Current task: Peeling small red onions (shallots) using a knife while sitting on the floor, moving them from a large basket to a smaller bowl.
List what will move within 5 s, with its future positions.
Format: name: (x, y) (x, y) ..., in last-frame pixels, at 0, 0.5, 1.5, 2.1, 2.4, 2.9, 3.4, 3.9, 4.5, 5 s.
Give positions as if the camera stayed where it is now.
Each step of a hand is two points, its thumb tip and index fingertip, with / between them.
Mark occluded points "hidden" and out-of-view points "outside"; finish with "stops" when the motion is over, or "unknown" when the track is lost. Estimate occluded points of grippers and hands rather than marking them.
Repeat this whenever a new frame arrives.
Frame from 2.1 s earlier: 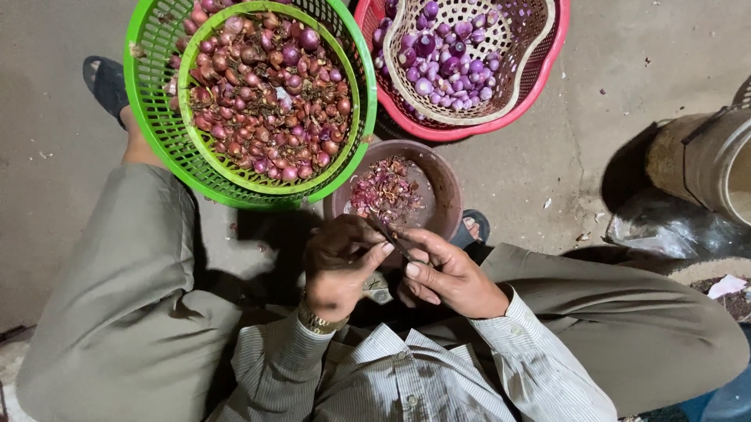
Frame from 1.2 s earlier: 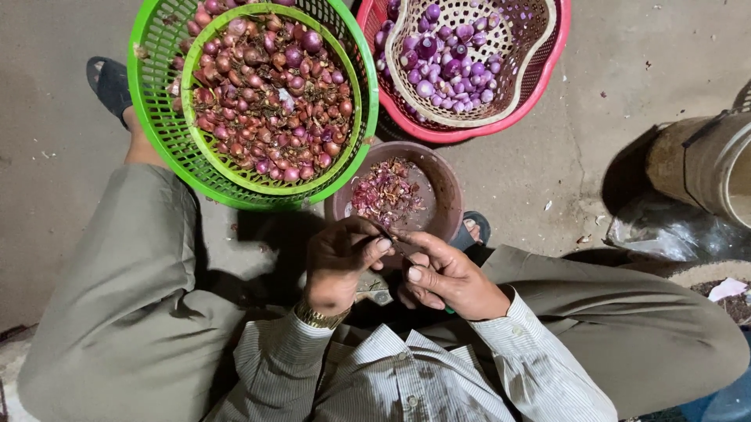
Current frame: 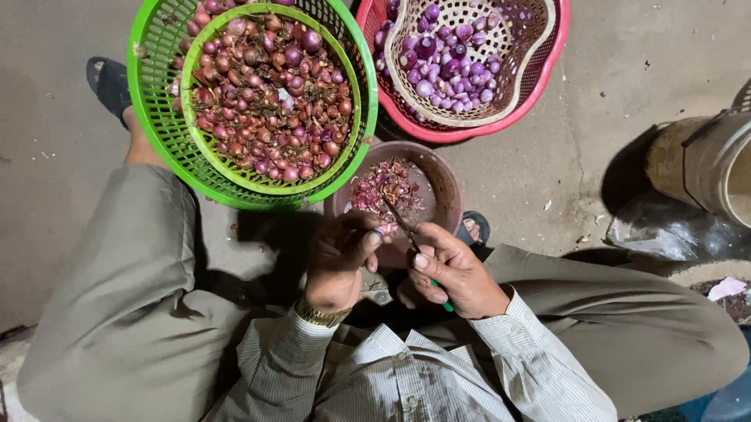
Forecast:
green-handled knife: (417, 249) (420, 241) (413, 252) (420, 242) (410, 251) (426, 231) (469, 239) (425, 260) (433, 301) (446, 290)
small shallot: (381, 231) (376, 228) (380, 228) (381, 226) (385, 230) (374, 207) hidden hidden hidden hidden
small shallot: hidden hidden hidden hidden hidden hidden hidden hidden (367, 274) (419, 319)
left hand: (376, 233)/(375, 223) (366, 233)/(368, 221) (382, 230)/(374, 224) (382, 232)/(370, 225) (388, 231)/(374, 224) (368, 210)/(362, 206) (258, 138)/(251, 131) (265, 144)/(254, 131) (361, 290)/(359, 260) (416, 331)/(415, 303)
right hand: (421, 257)/(415, 223) (422, 249)/(416, 216) (414, 270)/(411, 212) (421, 256)/(414, 213) (411, 266)/(402, 223) (425, 241)/(424, 200) (447, 230)/(451, 249) (418, 271)/(420, 222) (397, 333)/(437, 263) (423, 339)/(444, 263)

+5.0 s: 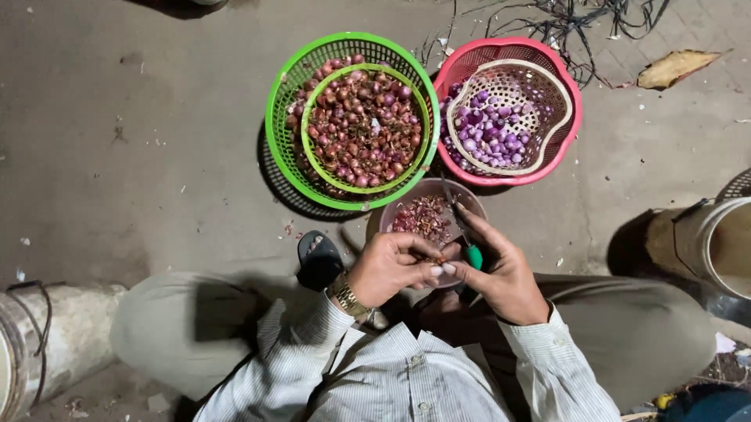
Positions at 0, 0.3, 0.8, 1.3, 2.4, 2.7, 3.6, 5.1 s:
green-handled knife: (462, 232) (465, 215) (463, 218) (439, 233) (438, 235) (438, 237) (441, 234) (448, 239)
small shallot: (440, 261) (445, 239) (425, 211) (413, 230) (414, 223) (418, 223) stops
left hand: (437, 273)/(436, 256) (431, 245)/(437, 232) (429, 218)/(429, 200) (417, 232)/(406, 234) (424, 225)/(413, 218) (426, 224)/(414, 220) (420, 222)/(411, 215) (419, 227)/(415, 222)
right hand: (443, 274)/(461, 211) (451, 242)/(467, 184) (463, 228)/(454, 200) (446, 250)/(433, 218) (445, 254)/(435, 217) (447, 255)/(434, 218) (449, 253)/(439, 215) (449, 248)/(439, 214)

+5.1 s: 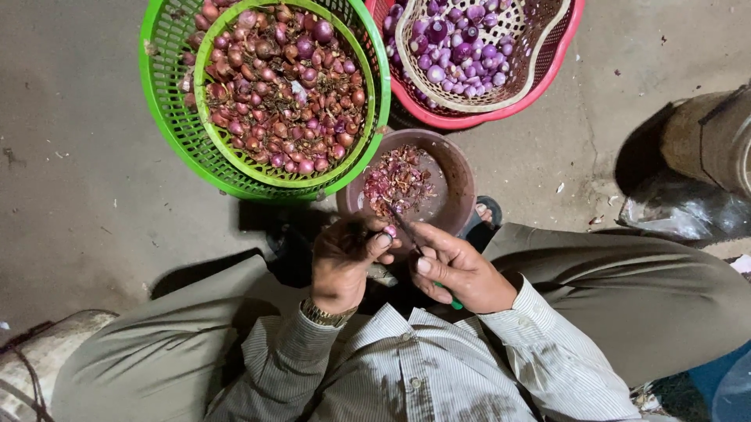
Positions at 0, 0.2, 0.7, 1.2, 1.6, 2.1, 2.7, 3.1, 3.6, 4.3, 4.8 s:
right hand: (423, 264)/(409, 221) (414, 272)/(401, 225) (423, 266)/(411, 220) (422, 273)/(409, 224) (423, 265)/(413, 213) (416, 267)/(400, 223) (415, 269)/(400, 223) (415, 275)/(399, 227) (423, 264)/(409, 219) (423, 261)/(410, 218) (411, 275)/(397, 222)

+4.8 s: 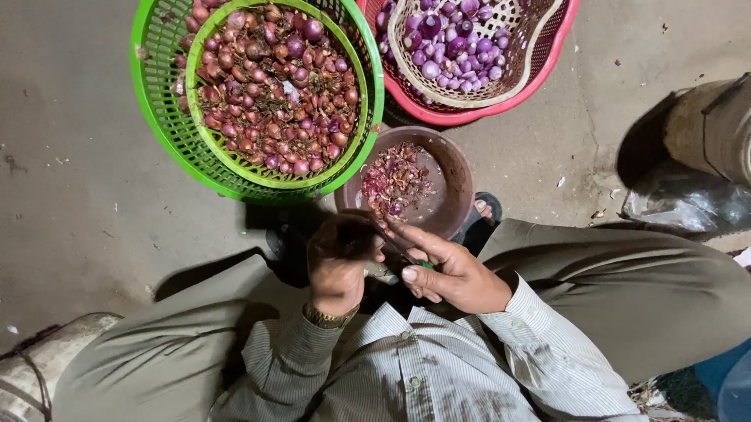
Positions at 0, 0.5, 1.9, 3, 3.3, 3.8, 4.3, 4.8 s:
green-handled knife: (406, 254) (413, 254) (409, 247) (422, 229) (430, 225) (427, 225) (426, 222) (424, 217)
small shallot: (378, 236) (382, 229) (382, 225) (384, 217) (414, 172) hidden hidden hidden
left hand: (371, 238)/(365, 230) (386, 236)/(376, 232) (379, 231)/(375, 221) (382, 225)/(379, 214) (413, 171)/(409, 170) (387, 214)/(386, 196) (408, 243)/(408, 222) (406, 246)/(411, 231)
right hand: (407, 274)/(392, 221) (414, 269)/(400, 221) (415, 258)/(399, 221) (423, 237)/(410, 198) (426, 217)/(431, 179) (427, 223)/(420, 187) (407, 244)/(416, 190) (417, 237)/(421, 189)

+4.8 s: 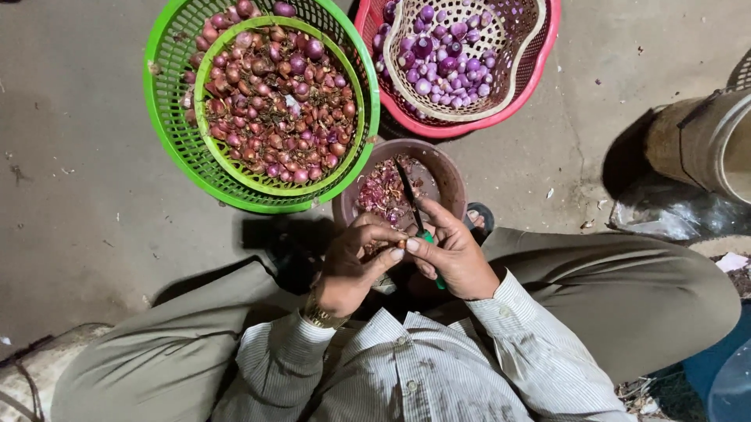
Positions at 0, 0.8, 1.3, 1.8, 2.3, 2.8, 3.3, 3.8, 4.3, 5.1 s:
green-handled knife: (420, 225) (405, 257) (406, 250) (403, 252) (404, 251) (410, 254) (407, 251) (411, 248) (409, 247) (437, 258)
small shallot: (401, 244) (378, 241) (386, 237) (377, 240) (386, 238) (379, 233) (380, 234) (382, 231) (381, 230) (471, 123)
left hand: (403, 252)/(407, 237) (389, 244)/(376, 235) (390, 238)/(380, 232) (383, 239)/(373, 232) (393, 236)/(381, 234) (383, 238)/(373, 228) (385, 239)/(377, 228) (381, 236)/(377, 230) (375, 235)/(371, 227) (466, 123)/(460, 122)
right hand: (413, 244)/(416, 199) (414, 274)/(395, 230) (410, 265)/(396, 227) (410, 274)/(396, 230) (409, 266)/(396, 237) (414, 267)/(398, 226) (414, 263)/(399, 231) (413, 256)/(397, 224) (411, 256)/(397, 225) (426, 211)/(416, 201)

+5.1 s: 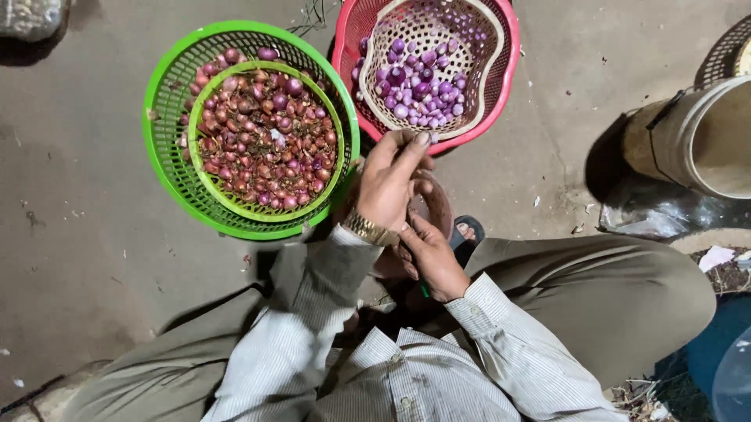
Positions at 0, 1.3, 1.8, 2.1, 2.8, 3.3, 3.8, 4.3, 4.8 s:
green-handled knife: (417, 267) (375, 259) (379, 258) (372, 261) (377, 255) (370, 260) (373, 259) (374, 257) (383, 258)
left hand: (423, 138)/(421, 137) (350, 251)/(341, 238) (347, 249)/(338, 241) (353, 252)/(339, 241) (319, 242)/(331, 229) (350, 251)/(339, 241) (360, 248)/(347, 243) (359, 253)/(348, 242) (350, 249)/(347, 241)
right hand: (401, 223)/(392, 214) (386, 267)/(367, 237) (389, 263)/(366, 235) (384, 279)/(367, 238) (380, 260)/(366, 226) (379, 277)/(362, 237) (380, 275)/(360, 242) (382, 273)/(364, 241) (385, 267)/(370, 237)

